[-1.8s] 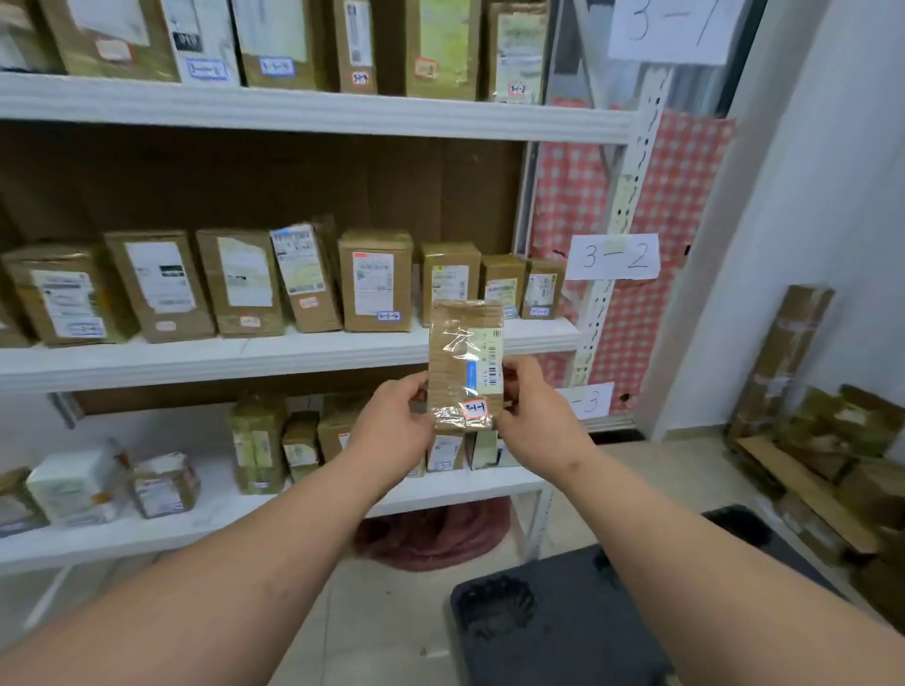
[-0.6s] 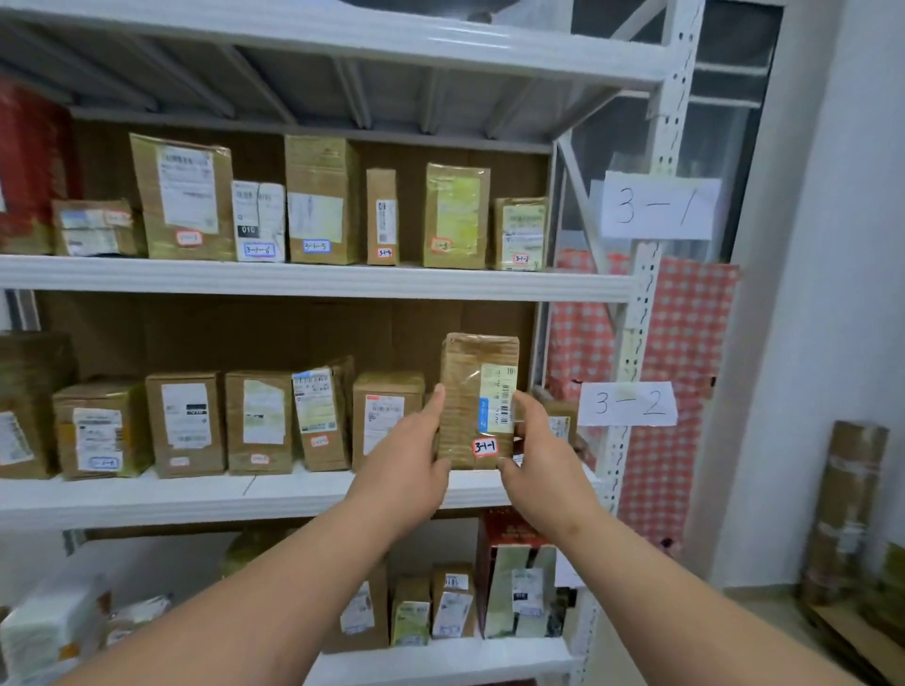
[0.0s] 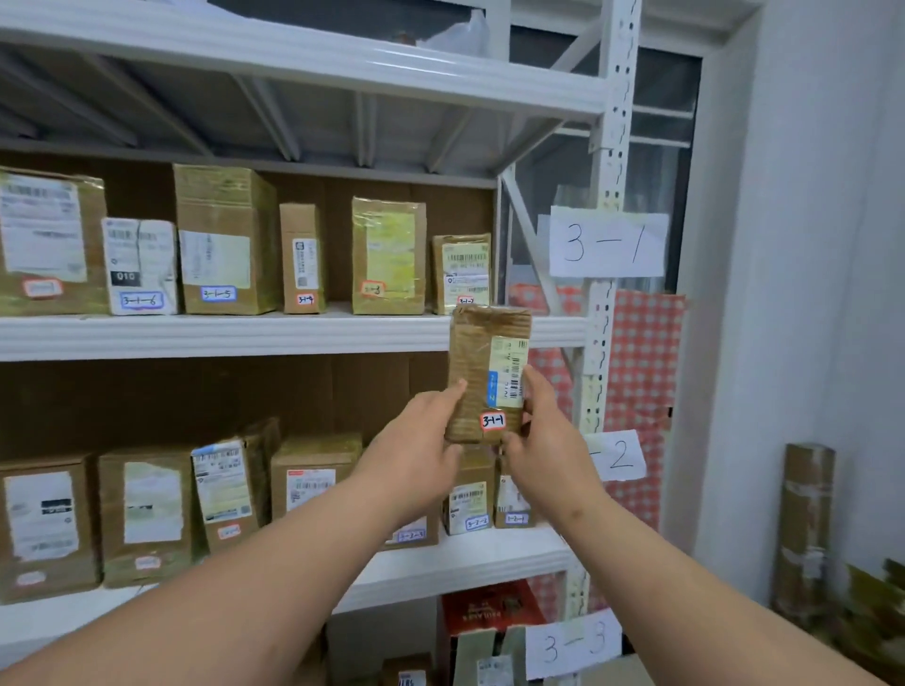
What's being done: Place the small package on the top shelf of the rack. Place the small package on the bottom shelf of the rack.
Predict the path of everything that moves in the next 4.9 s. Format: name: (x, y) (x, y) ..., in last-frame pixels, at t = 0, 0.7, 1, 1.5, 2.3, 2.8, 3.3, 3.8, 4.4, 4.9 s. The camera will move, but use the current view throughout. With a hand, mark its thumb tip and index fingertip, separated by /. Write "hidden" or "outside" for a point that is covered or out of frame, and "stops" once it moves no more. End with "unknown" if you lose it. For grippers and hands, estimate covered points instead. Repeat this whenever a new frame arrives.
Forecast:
taped brown package with blue-marked label (3-1-1): (489, 373) (493, 282) (518, 266) (542, 268) (536, 270) (539, 270) (539, 270) (539, 270) hidden hidden
left hand: (459, 441)/(463, 370) (477, 343)/(484, 296) (499, 328)/(506, 282) (524, 326)/(526, 285) (527, 325)/(519, 291) (536, 332)/(520, 299) (533, 344)/(520, 301) (517, 436)/(507, 384) outside/(525, 675) outside
right hand: (509, 435)/(521, 364) (511, 328)/(530, 278) (529, 310)/(548, 264) (543, 308)/(562, 264) (550, 317)/(543, 296) (551, 324)/(547, 303) (554, 342)/(553, 317) (536, 427)/(538, 390) outside outside

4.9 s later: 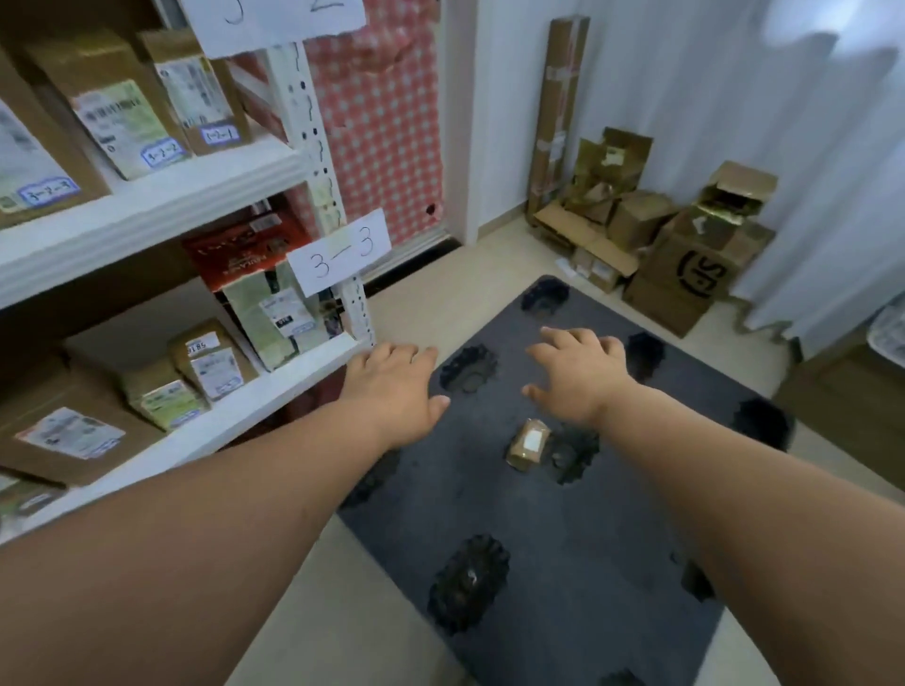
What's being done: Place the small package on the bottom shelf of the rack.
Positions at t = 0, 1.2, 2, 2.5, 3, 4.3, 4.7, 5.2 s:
small crumpled package with white label (3-3-3): (529, 444) (529, 444) (529, 444) (516, 454) (493, 444) (353, 251) (133, 284) outside
left hand: (449, 389)/(435, 339) (491, 431)/(481, 413) (515, 452)/(506, 438) (505, 460)/(503, 461) (484, 452)/(484, 446) (320, 286)/(307, 282) (85, 351)/(79, 348) outside
right hand: (519, 381)/(523, 342) (527, 451)/(531, 440) (531, 466)/(541, 460) (517, 467)/(522, 462) (494, 449)/(501, 434) (380, 247)/(376, 230) (188, 302)/(156, 260) outside

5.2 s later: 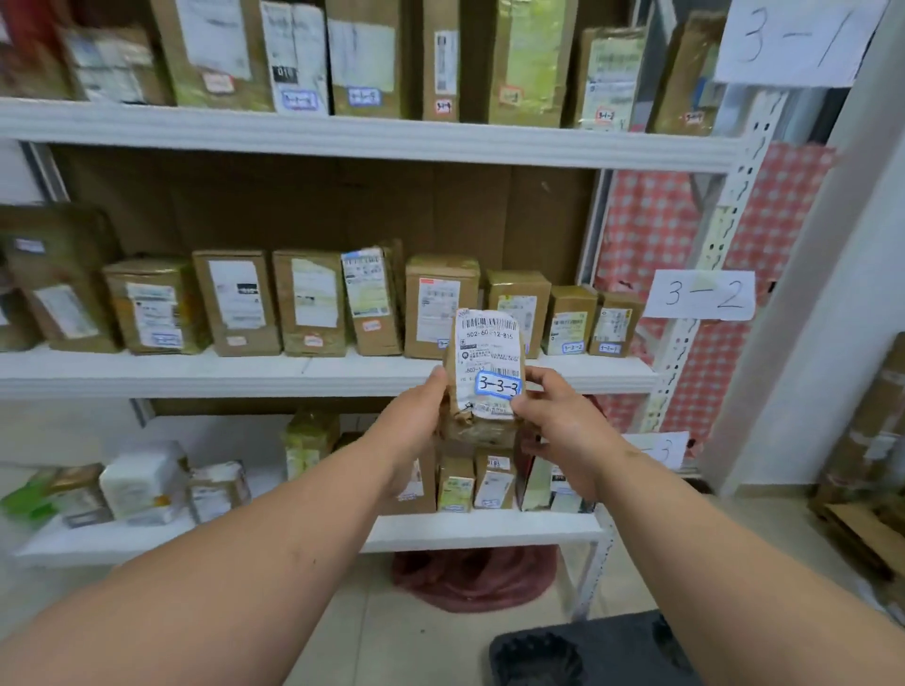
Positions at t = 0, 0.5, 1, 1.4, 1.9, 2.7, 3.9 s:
small crumpled package with white label (3-3-3): (485, 376) (460, 357) (524, 336) (537, 361) (474, 473) (315, 569) (536, 572)
left hand: (446, 361)/(472, 396) (466, 379)/(462, 382) (510, 352)/(506, 364) (520, 372)/(510, 392) (454, 487)/(441, 479) (268, 603)/(311, 579) (498, 586)/(523, 583)
right hand: (511, 401)/(508, 374) (482, 382)/(485, 353) (537, 352)/(552, 341) (566, 378)/(556, 355) (498, 497)/(496, 469) (383, 571)/(361, 545) (550, 583)/(550, 584)

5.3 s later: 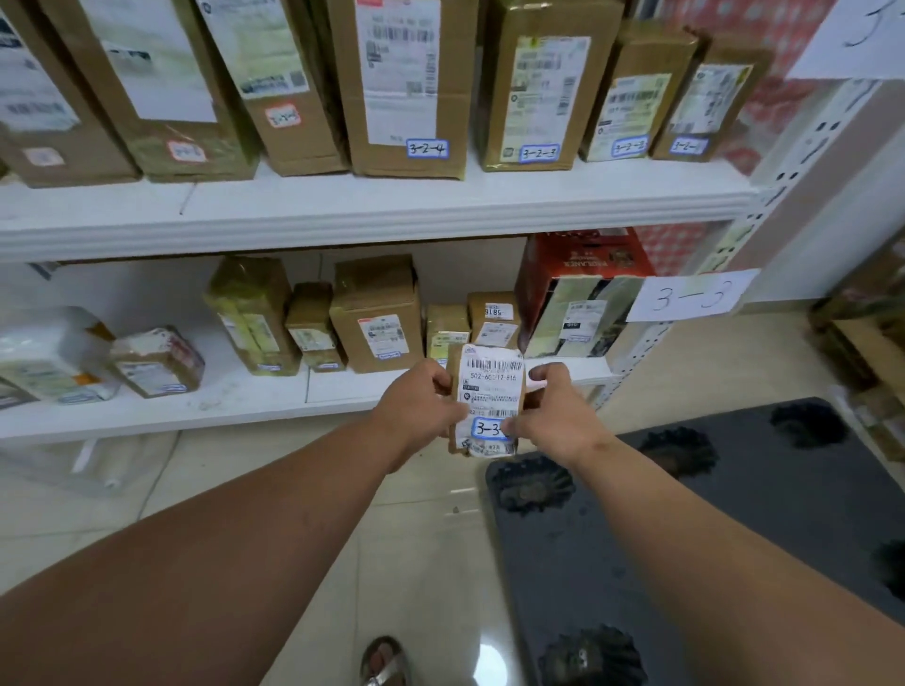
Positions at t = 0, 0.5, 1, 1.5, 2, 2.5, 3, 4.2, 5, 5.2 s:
small crumpled package with white label (3-3-3): (488, 400) (448, 430) (478, 429) (467, 419) (455, 410) (455, 394) (449, 382) (429, 325) (425, 311) (413, 313)
large brown cardboard box (3-3-5): (378, 314) (378, 314) (378, 314) (378, 314) (378, 314) (374, 304) (373, 304) (370, 302) (370, 309) (360, 311)
small narrow brown box with pale label: (315, 327) (315, 327) (315, 327) (315, 327) (315, 327) (315, 327) (315, 327) (315, 327) (302, 305) (292, 302)
tall box wrapped in yellow tape: (254, 314) (254, 314) (254, 314) (254, 314) (254, 314) (254, 314) (254, 314) (254, 314) (239, 305) (225, 304)
left hand: (464, 405)/(452, 386) (437, 415)/(435, 384) (471, 418)/(466, 392) (457, 414)/(459, 392) (410, 374)/(406, 341) (418, 341)/(423, 307) (394, 327)/(405, 281) (378, 323)/(384, 284) (354, 324)/(352, 290) (343, 326)/(341, 291)
right hand: (507, 428)/(526, 381) (458, 434)/(464, 395) (483, 430)/(480, 396) (475, 426)/(472, 402) (464, 421)/(464, 397) (465, 406)/(464, 384) (458, 393)/(458, 370) (437, 348)/(441, 319) (432, 331)/(430, 307) (420, 335)/(420, 311)

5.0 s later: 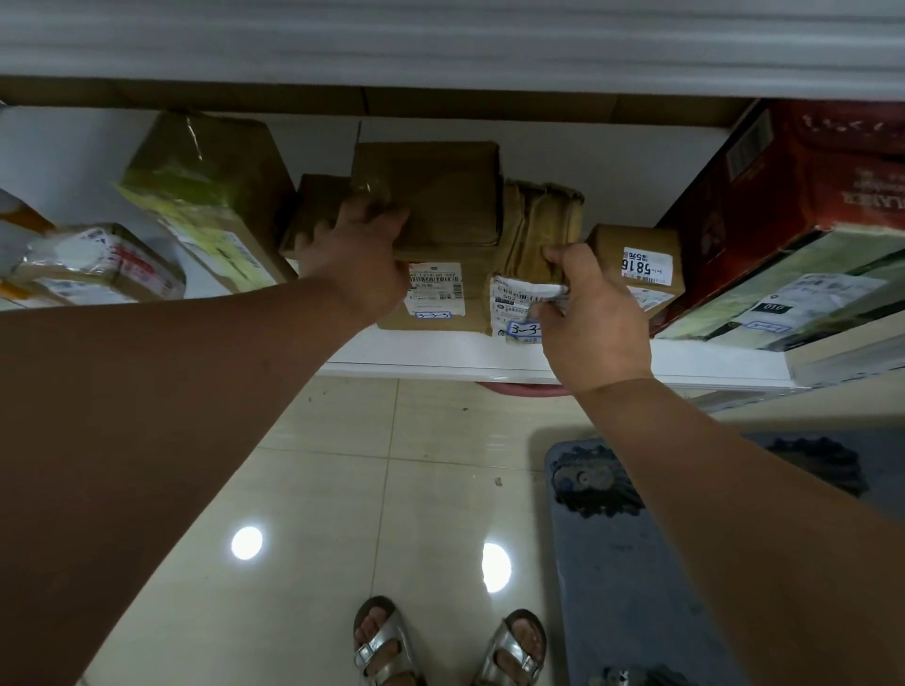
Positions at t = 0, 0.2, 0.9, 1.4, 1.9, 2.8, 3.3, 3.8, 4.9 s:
small crumpled package with white label (3-3-3): (534, 262) (514, 263) (424, 264) (452, 264) (543, 293) (630, 283) (640, 262) (623, 257) (545, 289)
large brown cardboard box (3-3-5): (428, 233) (414, 235) (352, 234) (346, 234) (294, 217) stops
small box with yellow label (3-3-4): (531, 271) (531, 271) (531, 271) hidden hidden (530, 270) (536, 274) (524, 273) (469, 257)
small narrow brown box with pale label: (314, 215) (298, 209) (210, 215) (203, 233) (221, 243) stops
tall box wrapped in yellow tape: (215, 202) (196, 197) (127, 194) (130, 199) (115, 192) stops
left hand: (399, 266)/(400, 199) (380, 268)/(381, 200) (291, 269)/(284, 199) (334, 285)/(313, 193) (459, 306)/(475, 233) (548, 296)/(559, 229) (539, 301)/(538, 240) (536, 294)/(535, 222) (517, 312)/(527, 251)
right hand: (542, 304)/(545, 256) (520, 308)/(524, 261) (421, 302)/(423, 258) (456, 311)/(456, 260) (557, 341)/(565, 290) (648, 350)/(676, 293) (657, 328)/(671, 269) (645, 322)/(654, 264) (571, 331)/(561, 281)

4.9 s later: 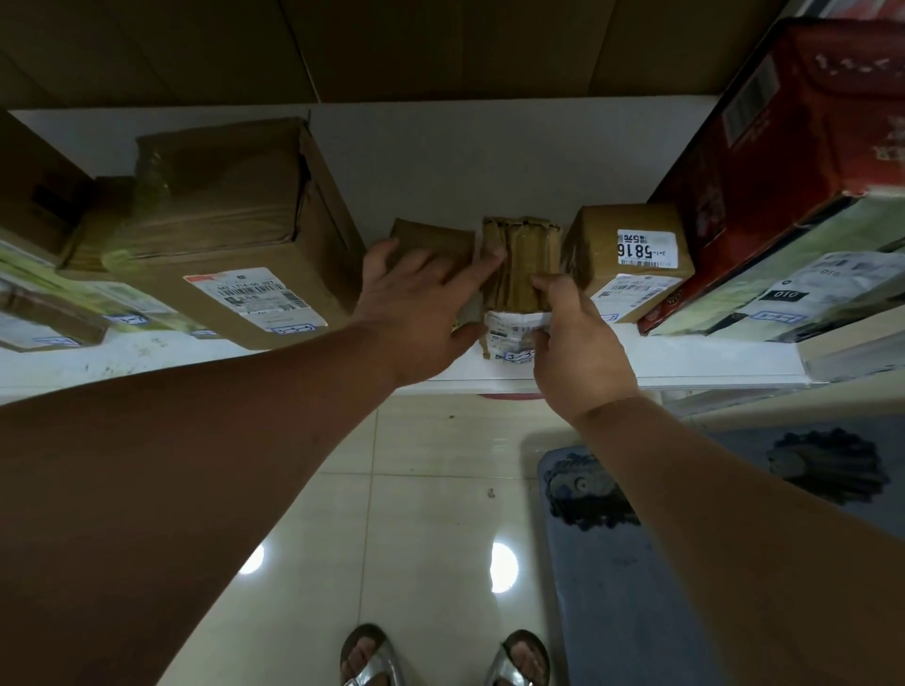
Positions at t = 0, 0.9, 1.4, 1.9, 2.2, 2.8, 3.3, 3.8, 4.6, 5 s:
small crumpled package with white label (3-3-3): (518, 287) (508, 274) stops
small box with yellow label (3-3-4): (430, 255) (423, 256) (430, 268) (420, 273) stops
left hand: (483, 318)/(489, 243) (459, 305)/(489, 231) (432, 294)/(460, 238) (449, 354)/(463, 306) (508, 412)/(526, 370) (652, 393)/(658, 339) (660, 391)/(653, 325) (659, 386)/(657, 323) (611, 398)/(604, 346) (589, 382)/(572, 321)
right hand: (549, 337)/(534, 278) (545, 337)/(528, 278) (541, 335)/(527, 269) (559, 393)/(544, 346) (600, 426)/(589, 390) (699, 374)/(708, 352) (698, 361)/(712, 340) (696, 360)/(718, 326) (635, 374)/(628, 333) (605, 360)/(604, 325)

